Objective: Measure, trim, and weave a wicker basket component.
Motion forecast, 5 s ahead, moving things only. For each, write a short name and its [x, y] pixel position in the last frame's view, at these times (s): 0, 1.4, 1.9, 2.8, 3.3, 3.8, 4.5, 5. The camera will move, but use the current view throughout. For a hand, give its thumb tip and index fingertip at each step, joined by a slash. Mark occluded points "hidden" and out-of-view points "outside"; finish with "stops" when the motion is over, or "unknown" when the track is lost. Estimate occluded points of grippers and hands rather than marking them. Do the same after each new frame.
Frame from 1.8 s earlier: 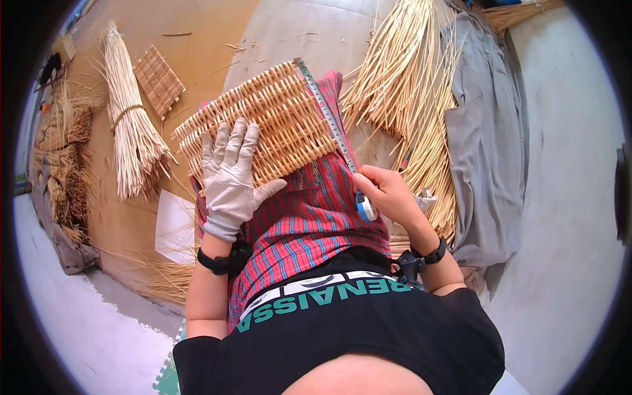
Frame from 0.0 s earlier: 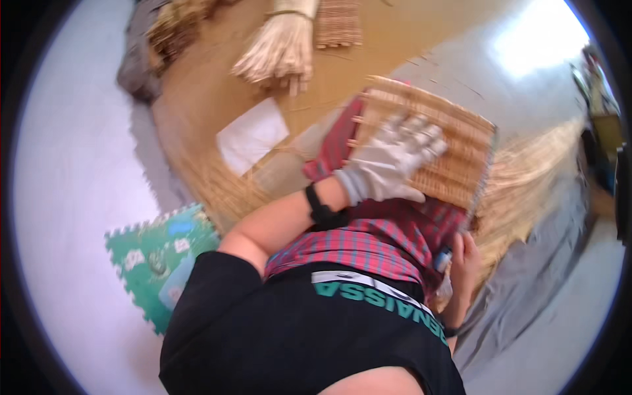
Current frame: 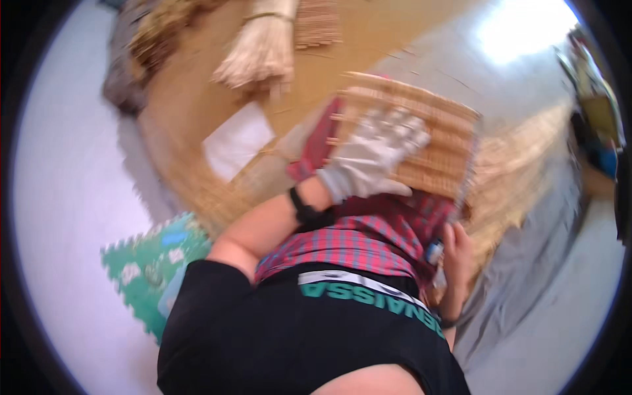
large woven wicker panel: [407, 136] hidden hidden [410, 132] [384, 155] [389, 154] [396, 153] [400, 153]
blue and white tape measure: [434, 252] [424, 248] [423, 248] [423, 247] [474, 232] [462, 194] [473, 194] [473, 195]
right hand: [447, 225]/[444, 234] [440, 224]/[440, 233] [439, 223]/[440, 232] [439, 222]/[440, 232] [481, 209]/[474, 206] [456, 162]/[458, 166] [462, 177]/[467, 170] [472, 180]/[475, 165]

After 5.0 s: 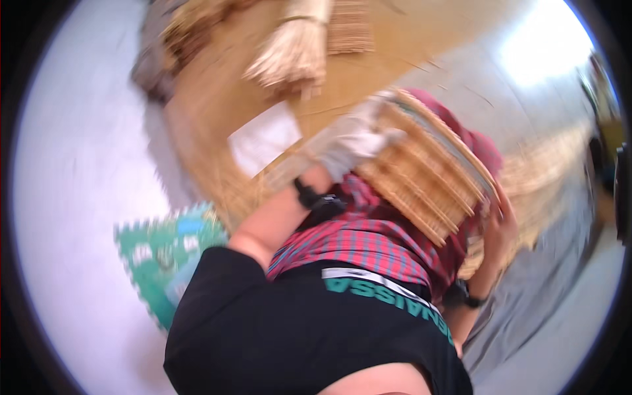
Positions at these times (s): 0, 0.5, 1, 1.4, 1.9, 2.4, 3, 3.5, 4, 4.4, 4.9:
large woven wicker panel: [427, 166] [407, 164] [409, 167] [427, 172] [430, 176] [424, 174] [419, 166] [412, 164] [408, 156] stops
blue and white tape measure: [490, 212] [489, 214] [490, 221] [489, 212] [486, 210] [488, 206] [470, 238] [471, 238] [435, 223] [429, 224] [427, 226]
left hand: [398, 134]/[389, 97] [395, 137]/[381, 97] [398, 136]/[385, 99] [391, 130]/[380, 96] [388, 127]/[380, 95] [368, 107]/[362, 88] [325, 93]/[352, 102] [337, 105]/[353, 108] [366, 121]/[367, 121] [317, 119]/[317, 117] [241, 73]/[238, 72]
right hand: [491, 197]/[495, 183] [492, 193]/[495, 180] [493, 198]/[496, 185] [484, 193]/[486, 182] [482, 192]/[484, 182] [482, 191]/[486, 178] [484, 210]/[476, 208] [485, 209]/[474, 209] [444, 191]/[436, 196] stops

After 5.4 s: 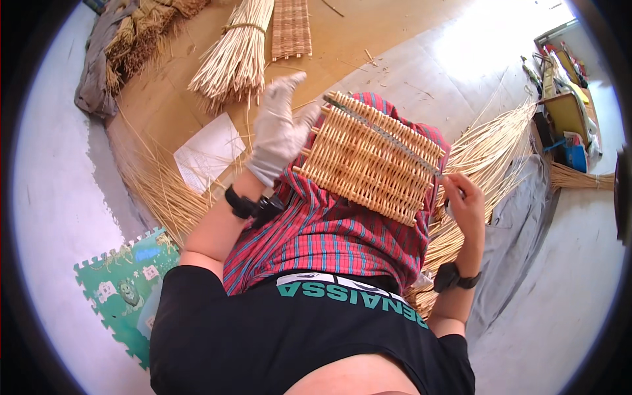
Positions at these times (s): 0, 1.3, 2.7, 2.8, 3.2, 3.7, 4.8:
large woven wicker panel: [371, 159] [389, 164] [389, 165] [389, 166] [391, 164] [390, 166] [407, 171]
blue and white tape measure: [449, 206] [444, 188] [432, 207] [430, 207] [437, 213] [498, 191] [457, 183]
left hand: [316, 110]/[304, 73] [343, 131]/[329, 102] [345, 130]/[333, 104] [345, 131]/[334, 104] [346, 133]/[331, 104] [345, 133]/[333, 102] [347, 135]/[343, 98]
right hand: [446, 180]/[444, 181] [450, 170]/[443, 171] [446, 185]/[432, 185] [441, 183]/[428, 182] [453, 194]/[444, 195] [514, 183]/[510, 181] [470, 154]/[479, 150]

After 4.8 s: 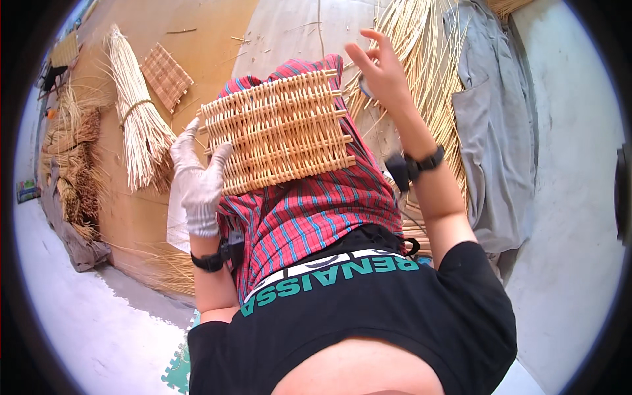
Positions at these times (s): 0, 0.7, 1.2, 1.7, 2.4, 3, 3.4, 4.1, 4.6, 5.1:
large woven wicker panel: [278, 130] [263, 137] [274, 133] [275, 131] [277, 132] [271, 133] [275, 132] [276, 127] [268, 112] [274, 108]
blue and white tape measure: [365, 86] [391, 113] [376, 94] [364, 95] [363, 94] [379, 141] [373, 137] [371, 128] [378, 142] [375, 137]
left hand: [223, 142]/[195, 120] [202, 131]/[208, 137] [210, 126]/[202, 124] [223, 131]/[206, 121] [224, 130]/[208, 119] [222, 172]/[212, 160] [229, 172]/[212, 158] [228, 164]/[210, 153] [241, 172]/[213, 158] [230, 172]/[213, 161]
right hand: [348, 50]/[363, 36] [357, 101]/[360, 101] [343, 79]/[349, 75] [334, 87]/[348, 85] [335, 85]/[345, 81] [352, 131]/[359, 127] [349, 127]/[357, 123] [347, 118]/[349, 112] [353, 128]/[359, 123] [353, 128]/[354, 121]

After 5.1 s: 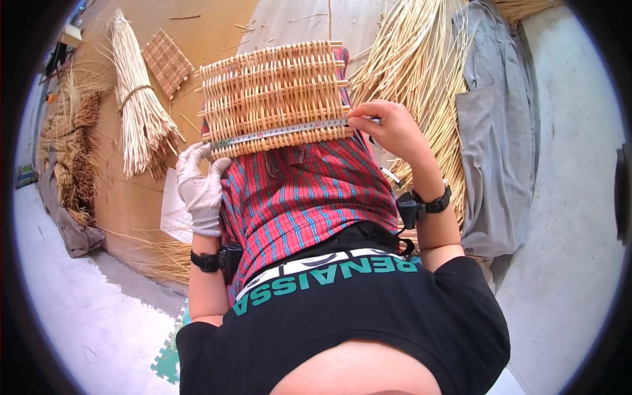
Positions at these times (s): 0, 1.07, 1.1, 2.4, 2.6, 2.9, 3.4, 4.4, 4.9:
large woven wicker panel: [274, 98] [251, 99] [251, 99] [251, 99] [260, 102] [269, 100] [267, 101] [275, 100] [279, 105]
blue and white tape measure: [375, 133] [327, 150] [328, 149] [374, 74] [376, 67] [365, 65] [374, 69] [377, 128] [391, 158]
left hand: [226, 161]/[209, 148] [177, 65]/[187, 60] [170, 70]/[180, 63] [197, 137]/[172, 121] [230, 107]/[203, 88] [223, 113]/[202, 88] [202, 116]/[195, 96] [217, 167]/[207, 154] [206, 165]/[201, 156]
right hand: [354, 122]/[355, 115] [304, 118]/[305, 124] [305, 118]/[306, 124] [341, 54]/[346, 57] [347, 52]/[355, 52] [341, 57]/[346, 54] [350, 69]/[353, 65] [351, 126]/[356, 123] [383, 140]/[385, 147]

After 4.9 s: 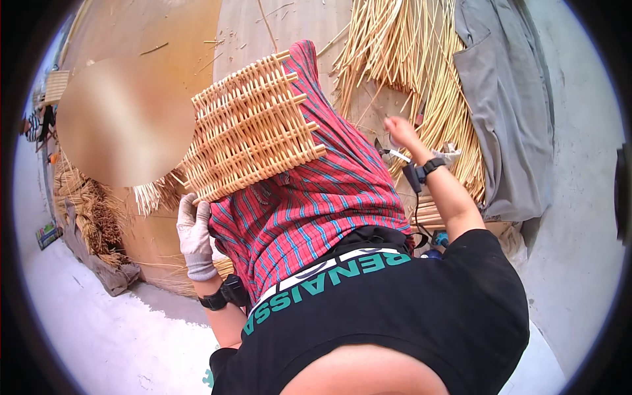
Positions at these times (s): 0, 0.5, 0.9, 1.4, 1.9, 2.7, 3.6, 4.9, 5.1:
large woven wicker panel: [251, 128] [237, 132] [250, 121] [254, 123] [260, 118] hidden hidden [245, 117] [246, 119]
red-handled pruning shears: [393, 153] [380, 152] [386, 155] [382, 131] [368, 126] [365, 111] [317, 83] [265, 50] [258, 51]
left hand: [203, 202]/[197, 193] [198, 204]/[199, 200] [215, 203]/[214, 202] [255, 216]/[239, 221] [264, 205]/[234, 184] unknown
right hand: [383, 122]/[386, 128] [383, 162]/[394, 148] [380, 165]/[393, 160] [376, 155]/[376, 147] [356, 154]/[356, 118] [359, 132]/[370, 124] [332, 118]/[330, 93] [298, 89]/[297, 57] [290, 95]/[287, 56]

